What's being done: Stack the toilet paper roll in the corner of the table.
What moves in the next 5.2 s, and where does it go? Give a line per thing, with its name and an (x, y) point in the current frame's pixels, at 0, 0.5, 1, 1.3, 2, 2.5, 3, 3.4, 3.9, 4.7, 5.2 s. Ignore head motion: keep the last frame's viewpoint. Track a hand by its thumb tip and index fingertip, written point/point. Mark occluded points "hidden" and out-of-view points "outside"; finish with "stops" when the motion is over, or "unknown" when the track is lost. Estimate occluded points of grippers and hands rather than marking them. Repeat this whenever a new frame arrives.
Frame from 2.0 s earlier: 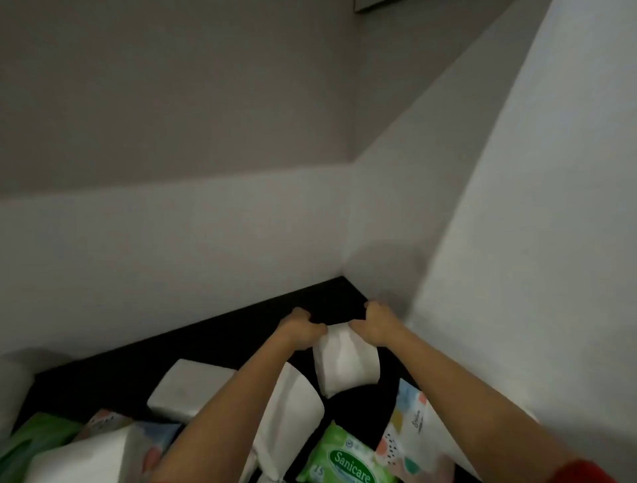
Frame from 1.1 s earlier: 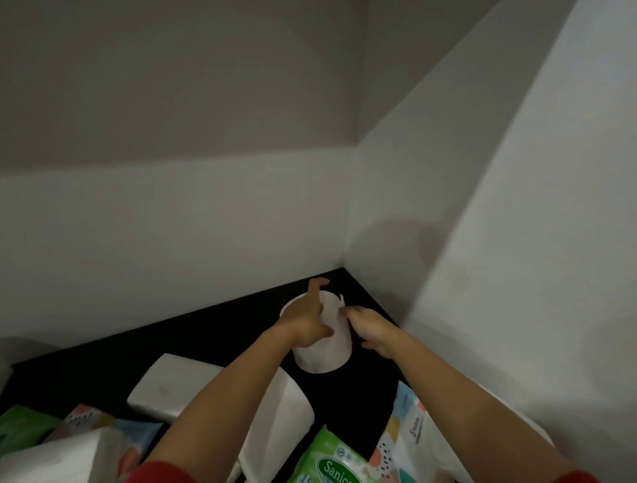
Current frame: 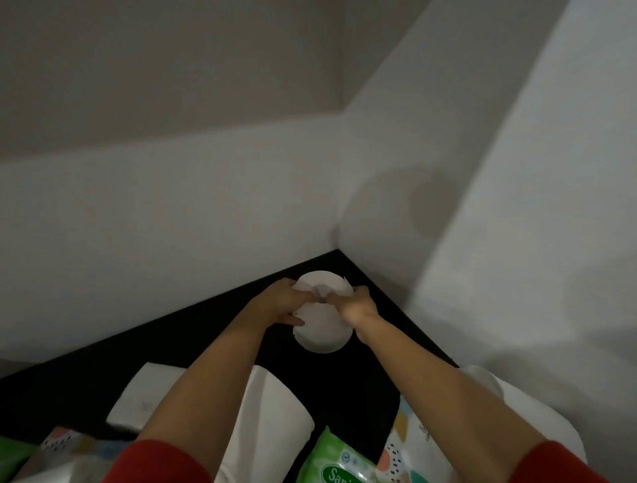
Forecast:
white toilet paper roll: (322, 312) (331, 286) (336, 271) (337, 271) (336, 271) (334, 270) (334, 279) stops
white toilet paper roll: (269, 425) (269, 425) (269, 425) (269, 425) (269, 425) (269, 425) (269, 425) (269, 425) (272, 407) (271, 360) (290, 343)
left hand: (324, 297)/(310, 294) (321, 276)/(317, 273) (328, 258)/(319, 257) (323, 261)/(317, 258) (322, 263)/(315, 258) (321, 254)/(299, 253) (292, 267)/(269, 256) (255, 337)/(241, 321) (239, 392)/(233, 374) (231, 337)/(249, 366) (268, 333)/(270, 334)
right hand: (323, 290)/(352, 292) (327, 268)/(344, 265) (335, 256)/(348, 254) (336, 257)/(349, 253) (336, 258)/(347, 258) (335, 254)/(357, 245) (321, 252)/(342, 232) (274, 322)/(284, 316) (258, 397)/(274, 376) (250, 372)/(263, 318) (284, 301)/(302, 270)

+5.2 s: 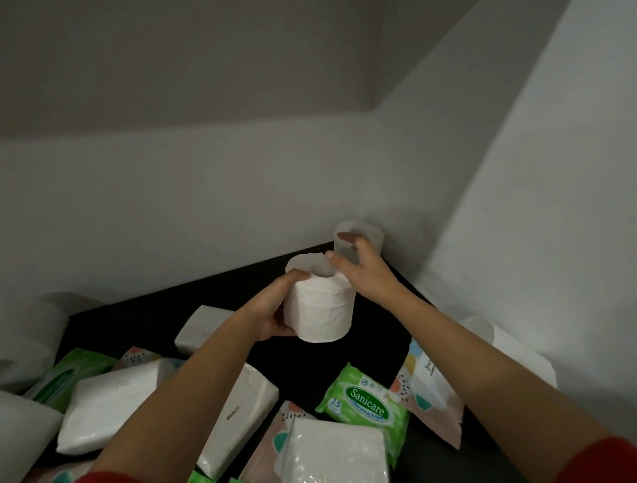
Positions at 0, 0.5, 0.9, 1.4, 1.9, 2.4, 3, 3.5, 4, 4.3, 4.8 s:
white toilet paper roll: (320, 298) (340, 249) (360, 210) (367, 213) (364, 218) stops
left hand: (311, 275)/(309, 281) (328, 227)/(331, 231) (345, 187)/(348, 198) (361, 184)/(354, 200) (358, 185)/(347, 205) (354, 189)/(349, 203) (350, 198)/(352, 210) (343, 195)/(339, 208) (329, 218)/(315, 227) (324, 263)/(309, 262) (315, 365)/(302, 344)
right hand: (326, 249)/(338, 231) (364, 218)/(356, 233) (386, 185)/(366, 199) (391, 194)/(378, 196) (389, 199)/(377, 197) (382, 197)/(371, 199) (376, 193)/(365, 204) (374, 196)/(366, 203) (385, 204)/(394, 210) (376, 232)/(390, 227) (344, 327)/(357, 308)

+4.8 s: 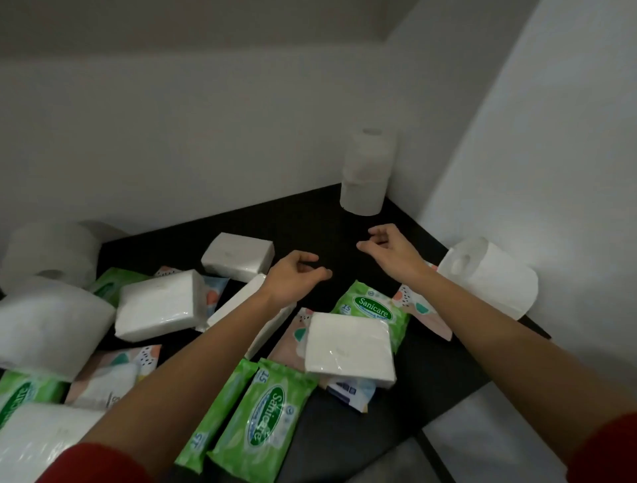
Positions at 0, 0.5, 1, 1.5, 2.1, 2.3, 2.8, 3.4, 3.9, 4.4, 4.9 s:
white toilet paper roll: (49, 327) (49, 327) (49, 327) (49, 327) (49, 327) (49, 327) (80, 323) (87, 313) (106, 269) (213, 208) (308, 208)
white plastic-wrapped tissue pack: (160, 305) (160, 305) (170, 298) (186, 301) (206, 305) (199, 312) (183, 303) stops
left hand: (330, 269)/(317, 257) (278, 297)/(261, 279) (207, 296)/(154, 274) (213, 297)/(167, 270) (226, 310)/(189, 275) (185, 286)/(167, 268) (59, 294)/(37, 276) (39, 311)/(5, 289) outside (113, 195)/(152, 203) (296, 218)/(271, 185)
right hand: (356, 241)/(366, 228) (310, 291)/(316, 271) (250, 284)/(256, 266) (247, 292)/(253, 275) (224, 302)/(233, 282) (209, 297)/(217, 276) (95, 307)/(110, 276) (47, 326)/(77, 285) (55, 252)/(82, 224) (236, 188)/(215, 189) (341, 199)/(316, 200)

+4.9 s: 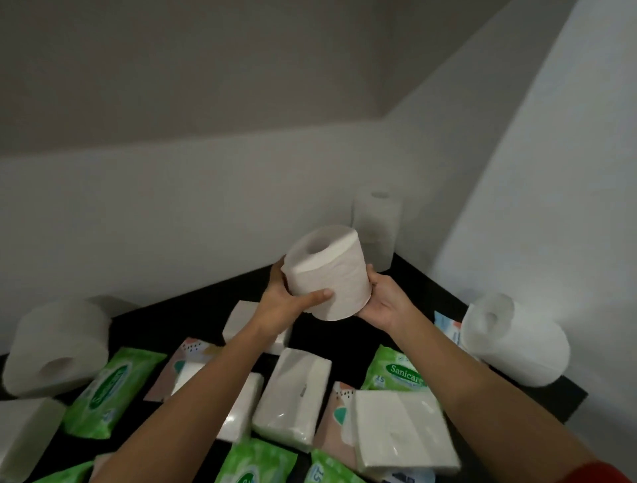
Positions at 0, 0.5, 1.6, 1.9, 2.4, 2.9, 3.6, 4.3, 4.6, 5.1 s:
white toilet paper roll: (328, 273) (351, 271) (337, 266) (334, 267) (335, 269) (335, 271) (334, 259) (336, 261) (336, 261) (342, 253)
left hand: (329, 291)/(299, 257) (360, 265)/(329, 250) (354, 271)/(324, 246) (351, 274)/(320, 253) (342, 278)/(315, 242) (339, 281)/(317, 244) (352, 263)/(333, 245) (346, 273)/(315, 248) (347, 271)/(314, 249) (367, 264)/(328, 247)
right hand: (365, 265)/(340, 266) (363, 265)/(348, 270) (359, 254)/(348, 256) (357, 256)/(350, 256) (356, 248)/(355, 255) (346, 257)/(356, 256) (342, 256)/(348, 249) (344, 256)/(355, 253) (345, 257)/(355, 255) (380, 243)/(392, 244)

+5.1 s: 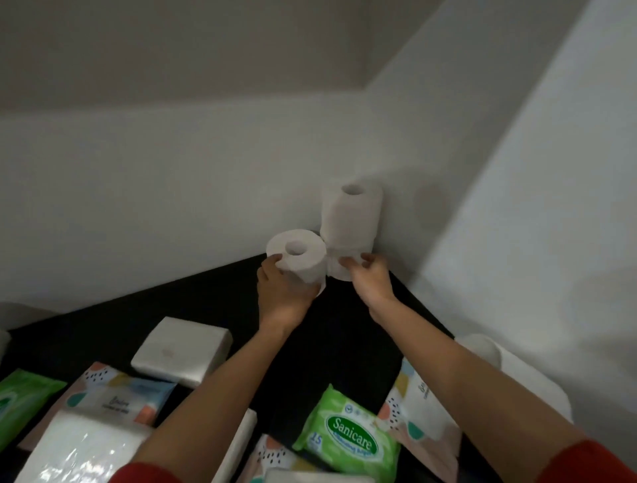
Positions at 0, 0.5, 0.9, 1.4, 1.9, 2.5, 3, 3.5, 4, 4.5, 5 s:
white toilet paper roll: (518, 376) (518, 376) (492, 386) (448, 340) (377, 293) (321, 277) (318, 287) (295, 289) (293, 244) (293, 244) (288, 219)
left hand: (323, 279)/(278, 254) (412, 324)/(381, 290) (486, 399)/(479, 365) (411, 312)/(427, 331) (340, 283)/(346, 281) (280, 256)/(287, 266) (293, 268)/(296, 212) (298, 276)/(287, 264) (298, 210)/(277, 222) (298, 229)/(288, 222) (312, 209)/(286, 190)
right hand: (341, 253)/(362, 252) (446, 299)/(471, 283) (479, 357)/(548, 354) (466, 318)/(499, 328) (402, 271)/(386, 290) (337, 245)/(325, 261) (318, 245)/(308, 267) (308, 217)/(297, 235) (304, 251)/(293, 233) (323, 229)/(289, 240) (309, 232)/(321, 217)

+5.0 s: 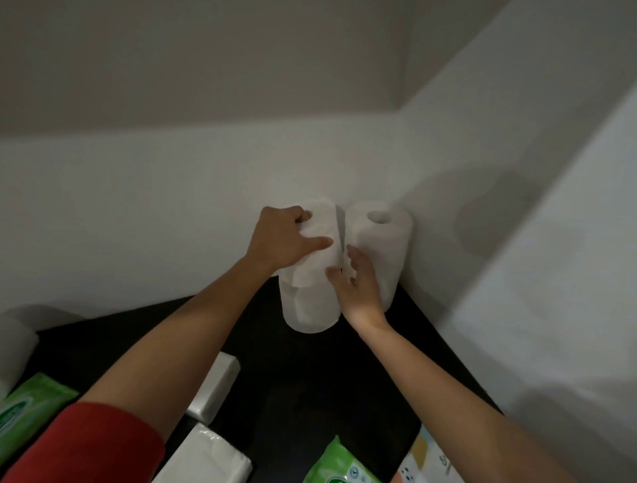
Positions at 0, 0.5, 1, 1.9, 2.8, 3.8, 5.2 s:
white toilet paper roll: (310, 244) (312, 253) (316, 254) (309, 262) (312, 256) (313, 290) (328, 374)
left hand: (332, 240)/(307, 217) (340, 258)/(314, 230) (342, 258)/(320, 239) (270, 229)/(295, 252) (291, 220)/(282, 209) (326, 305)/(319, 263) (312, 309)/(318, 270)
right hand: (327, 264)/(343, 247) (314, 280)/(336, 253) (314, 282)/(337, 254) (340, 285)/(337, 283) (344, 269)/(359, 249) (348, 294)/(358, 278) (371, 350)/(367, 342)

